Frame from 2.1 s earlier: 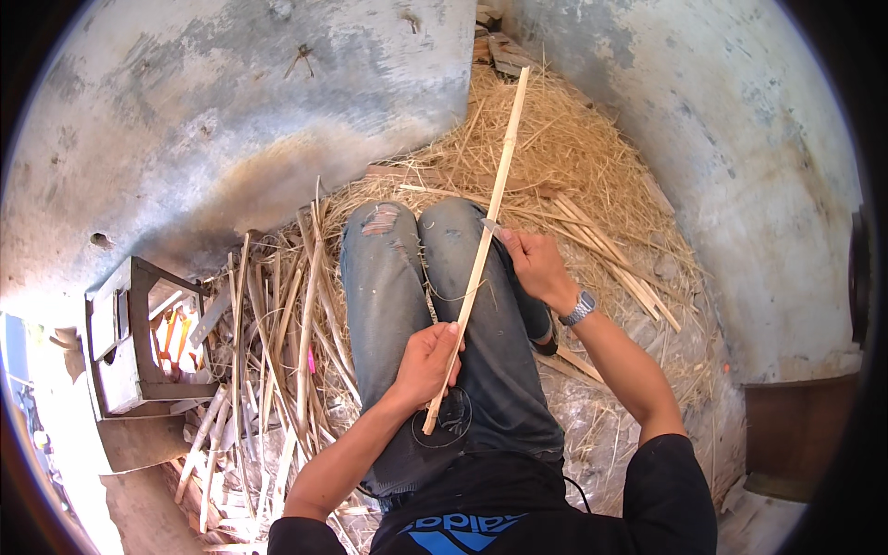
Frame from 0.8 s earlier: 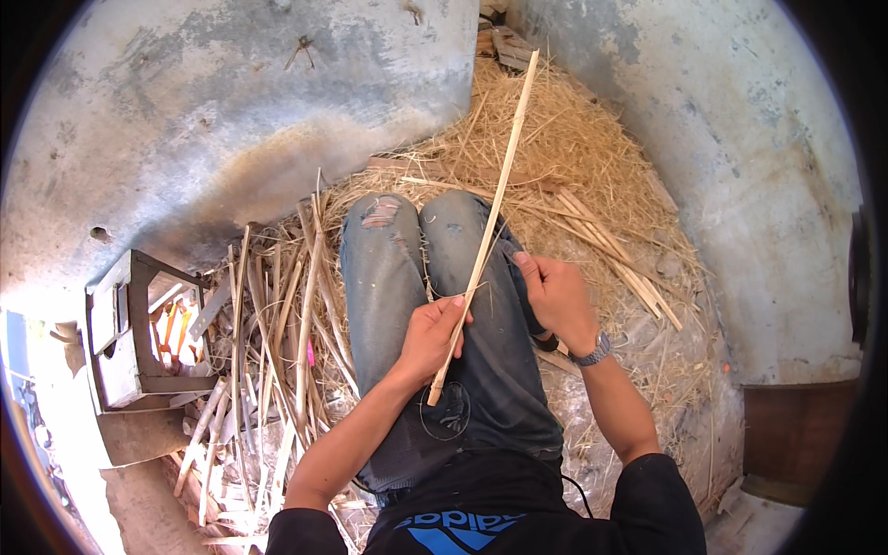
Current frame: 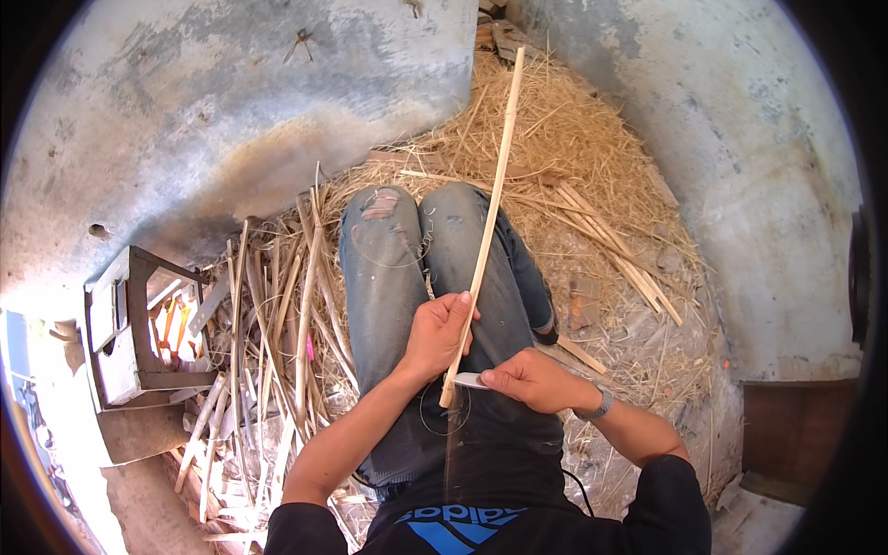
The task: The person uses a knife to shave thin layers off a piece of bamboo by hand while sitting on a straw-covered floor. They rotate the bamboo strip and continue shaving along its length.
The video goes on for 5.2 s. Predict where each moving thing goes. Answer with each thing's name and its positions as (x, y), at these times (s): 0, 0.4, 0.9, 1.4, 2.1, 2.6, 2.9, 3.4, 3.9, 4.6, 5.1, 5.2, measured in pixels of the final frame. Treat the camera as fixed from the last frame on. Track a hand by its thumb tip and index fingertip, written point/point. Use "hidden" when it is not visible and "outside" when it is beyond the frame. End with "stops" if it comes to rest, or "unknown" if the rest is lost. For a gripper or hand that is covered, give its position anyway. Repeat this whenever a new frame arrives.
long pale bamboo strip: (491, 222) (500, 214) (500, 214) (495, 206) (488, 234) (490, 232) (487, 233) (483, 240) (473, 79) (488, 21) (442, 43) (422, 43)
knife with pink handle: (479, 380) (519, 322) (497, 375) (569, 316) (549, 268) (489, 346) (486, 298) (540, 176) (488, 97) (501, 107) (476, 157) (478, 155)
thin bamboo sliver: (450, 451) (538, 442) (522, 477) hidden hidden hidden hidden hidden hidden hidden hidden hidden
left hand: (468, 291)/(477, 319) (471, 290)/(476, 319) (475, 292)/(476, 315) (460, 286)/(465, 315) (459, 322)/(460, 341) (453, 314)/(470, 332) (446, 327)/(459, 348) (420, 364)/(427, 382) (457, 208)/(449, 217) (464, 29)/(482, 34) (470, 100)/(476, 100) (462, 97)/(467, 100)
right hand: (482, 389)/(515, 407) (500, 350)/(501, 343) (460, 385)/(458, 377) (559, 310)/(545, 327) (544, 272)/(528, 280) (492, 356)/(511, 352) (489, 306)/(511, 305) (540, 177)/(551, 195) (453, 122)/(454, 133) (488, 111)/(500, 123) (471, 164)/(485, 170) (475, 165)/(488, 169)

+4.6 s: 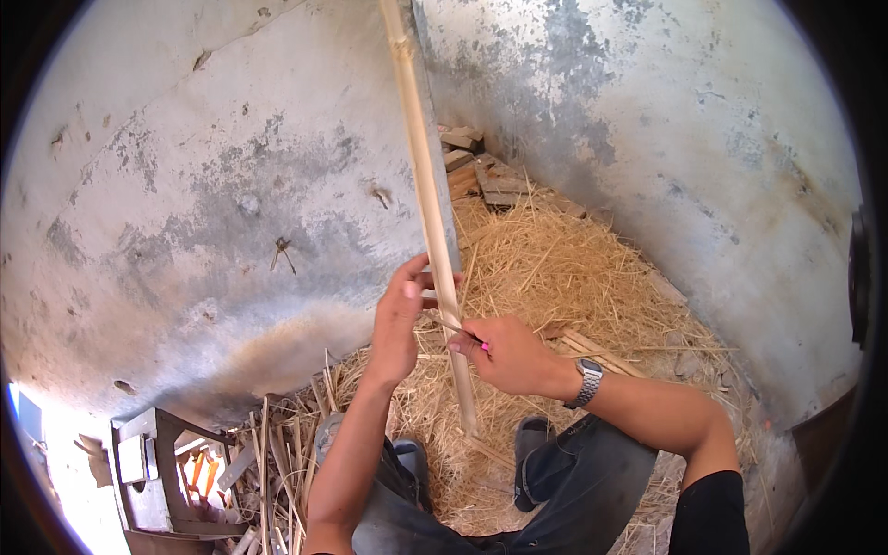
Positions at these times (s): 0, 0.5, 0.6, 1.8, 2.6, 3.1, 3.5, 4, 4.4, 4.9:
long pale bamboo strip: (436, 243) (403, 260) (384, 262) (477, 254) (503, 246) (505, 242) (503, 231) (521, 225) (522, 229) (431, 230)
knife with pink handle: (466, 334) (458, 368) (461, 364) (496, 278) (525, 255) (519, 255) (554, 236) (549, 232) (560, 234) (484, 280)
left hand: (406, 279)/(434, 258) (439, 324)/(447, 317) (431, 321)/(439, 317) (450, 354)/(455, 350) (440, 343)/(439, 331) (442, 343)/(439, 330) (436, 341)/(434, 328) (441, 346)/(440, 333) (441, 344)/(441, 331) (468, 340)/(461, 321)
right hand: (453, 346)/(469, 349) (453, 380)/(469, 378) (457, 378)/(473, 375) (463, 292)/(465, 292) (483, 275)/(490, 273) (492, 265)/(495, 270) (518, 240)/(519, 246) (513, 244)/(512, 249) (531, 235)/(530, 231) (457, 294)/(457, 294)

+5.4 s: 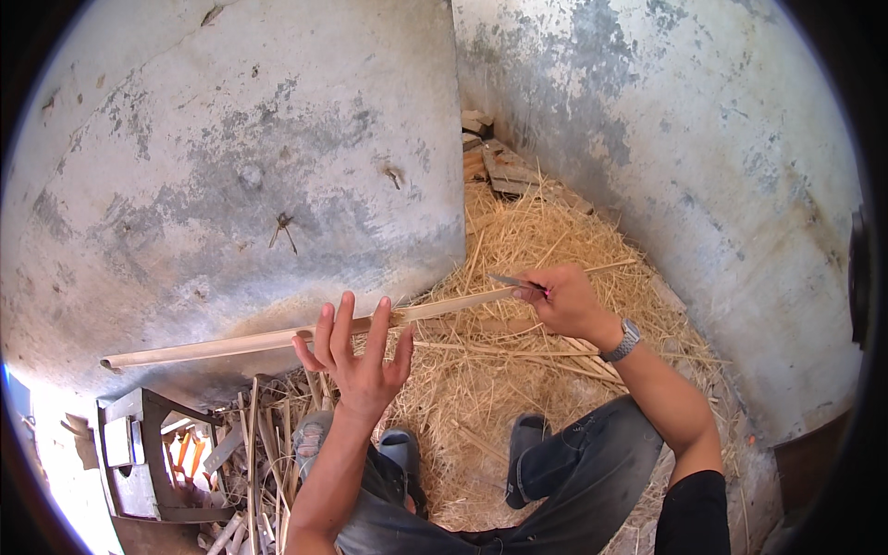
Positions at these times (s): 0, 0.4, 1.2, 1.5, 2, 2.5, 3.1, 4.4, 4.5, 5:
long pale bamboo strip: (423, 311) (439, 310) (420, 309) (421, 311) (420, 313) (425, 317) (421, 317) (454, 335) (458, 331) (446, 327)
knife with pink handle: (527, 284) (571, 259) (488, 308) (466, 338) (455, 351) (460, 351) (461, 348) (531, 267) (528, 265) (468, 321)
left hand: (394, 325)/(378, 302) (414, 360)/(402, 346) (413, 348)/(411, 346) (415, 348)/(411, 345) (415, 351)/(411, 349) (418, 351)/(413, 349) (416, 348)/(414, 352) (449, 363)/(431, 373) (451, 359)/(433, 367) (433, 361)/(422, 367)
right hand: (518, 294)/(515, 289) (537, 257)/(539, 246) (484, 326)/(497, 321) (466, 349)/(485, 354) (456, 360)/(479, 368) (462, 361)/(483, 367) (462, 358)/(481, 359) (500, 283)/(507, 285) (496, 283)/(502, 282) (459, 341)/(472, 333)

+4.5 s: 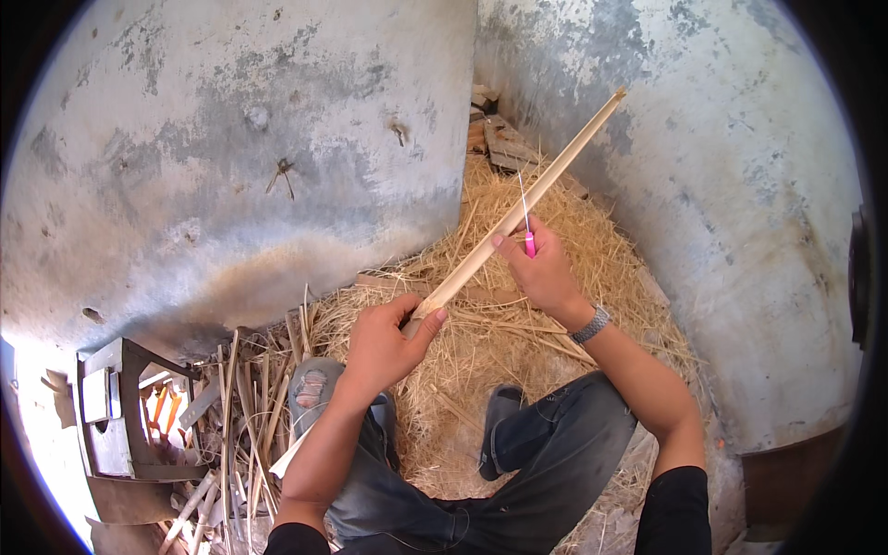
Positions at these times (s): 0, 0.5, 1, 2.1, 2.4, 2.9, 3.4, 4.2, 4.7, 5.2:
long pale bamboo strip: (452, 284) (440, 279) (409, 268) (416, 285) (410, 284) (413, 284) (456, 302) (413, 278) (413, 280) (421, 277)
knife with pink handle: (527, 228) (464, 275) (449, 306) (446, 342) (455, 321) (510, 264) (545, 241) (471, 301) (489, 282) (474, 293)
left hand: (444, 311)/(424, 319) (425, 312)/(413, 318) (399, 307)/(389, 313) (380, 299)/(401, 306) (381, 298)/(399, 304) (398, 316)/(398, 325) (410, 359)/(406, 364) (391, 324)/(394, 343) stops
right hand: (494, 240)/(499, 242) (453, 293)/(466, 289) (446, 320)/(465, 317) (444, 358)/(464, 354) (455, 331)/(477, 330) (496, 277)/(513, 286) (513, 249)/(514, 264) (466, 308)/(487, 309) (476, 302)/(501, 306) (474, 287)/(505, 292)

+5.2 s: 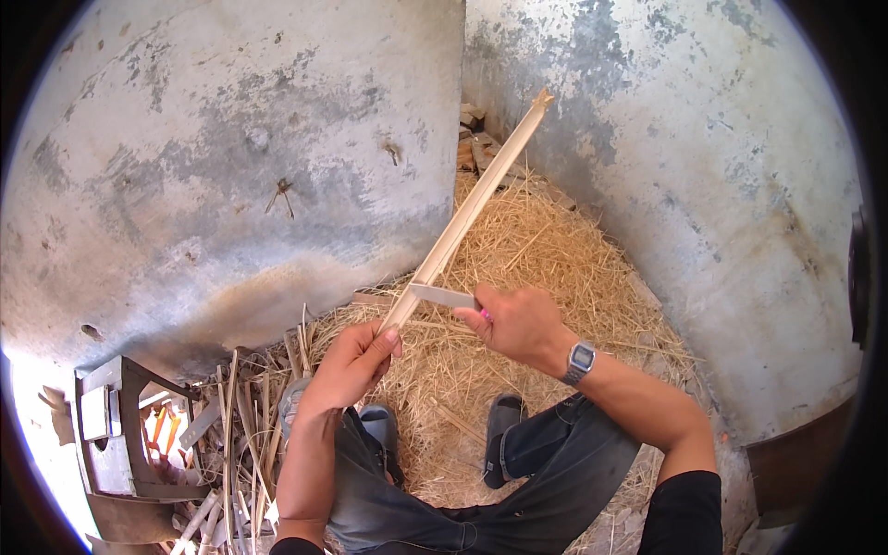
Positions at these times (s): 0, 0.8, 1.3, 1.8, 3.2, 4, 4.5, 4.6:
long pale bamboo strip: (419, 287) (445, 323) (384, 311) (391, 320) (404, 330) stops
knife with pink handle: (469, 301) (513, 281) (497, 302) (498, 265) (563, 213) (476, 302) (519, 253) (500, 272)
left hand: (394, 329)/(395, 356) (426, 354)/(423, 359) (383, 318)/(388, 333) (382, 331)/(390, 355) (388, 344)/(388, 376) (397, 331)/(395, 355) stops
right hand: (469, 295)/(499, 299) (470, 297)/(478, 300) (488, 319)/(507, 320) (490, 285)/(509, 288) (558, 224)/(566, 245) (475, 308)/(492, 311) (513, 263)/(529, 275) (497, 282)/(513, 291)

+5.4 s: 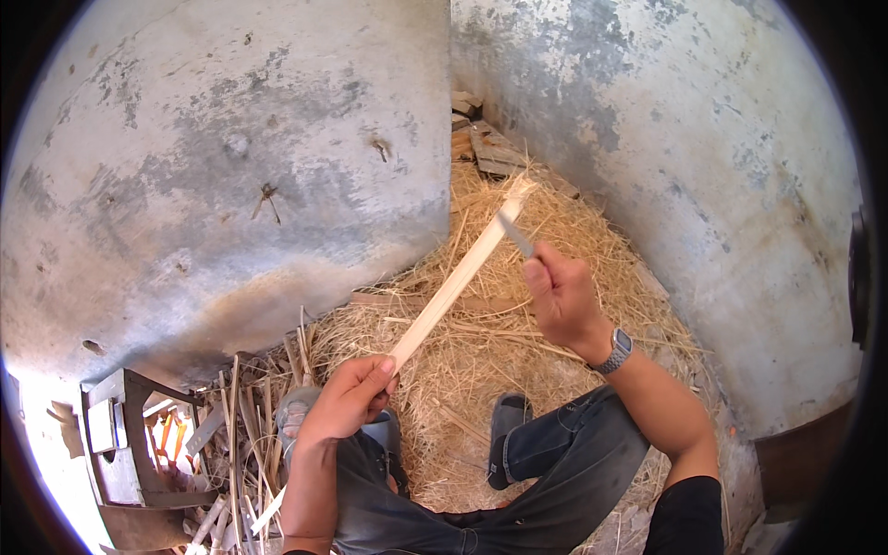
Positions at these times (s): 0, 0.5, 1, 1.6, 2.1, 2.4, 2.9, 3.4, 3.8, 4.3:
long pale bamboo strip: (408, 345) (414, 351) (424, 353) (393, 342) (414, 352) (415, 351) (449, 343) (435, 328) (433, 302) (397, 281)
knife with pink handle: (526, 248) (629, 202) (582, 236) (519, 266) (483, 286) (491, 272) (624, 207) (598, 207) (456, 300) (568, 210)
left hand: (389, 360)/(388, 393) (381, 370)/(379, 408) (407, 364)/(402, 399) (377, 351)/(377, 385) (398, 363)/(391, 399) (396, 364)/(391, 401) (381, 391)/(378, 399) (362, 373)/(355, 403) (385, 344)/(394, 377) (337, 364)/(332, 353)
right hand: (520, 266)/(531, 277) (614, 208)/(594, 232) (539, 245)/(538, 253) (509, 285)/(499, 304) (492, 294)/(493, 310) (487, 291)/(478, 287) (593, 213)/(582, 217) (609, 208)/(592, 247) (467, 306)/(464, 313) (584, 215)/(569, 239)

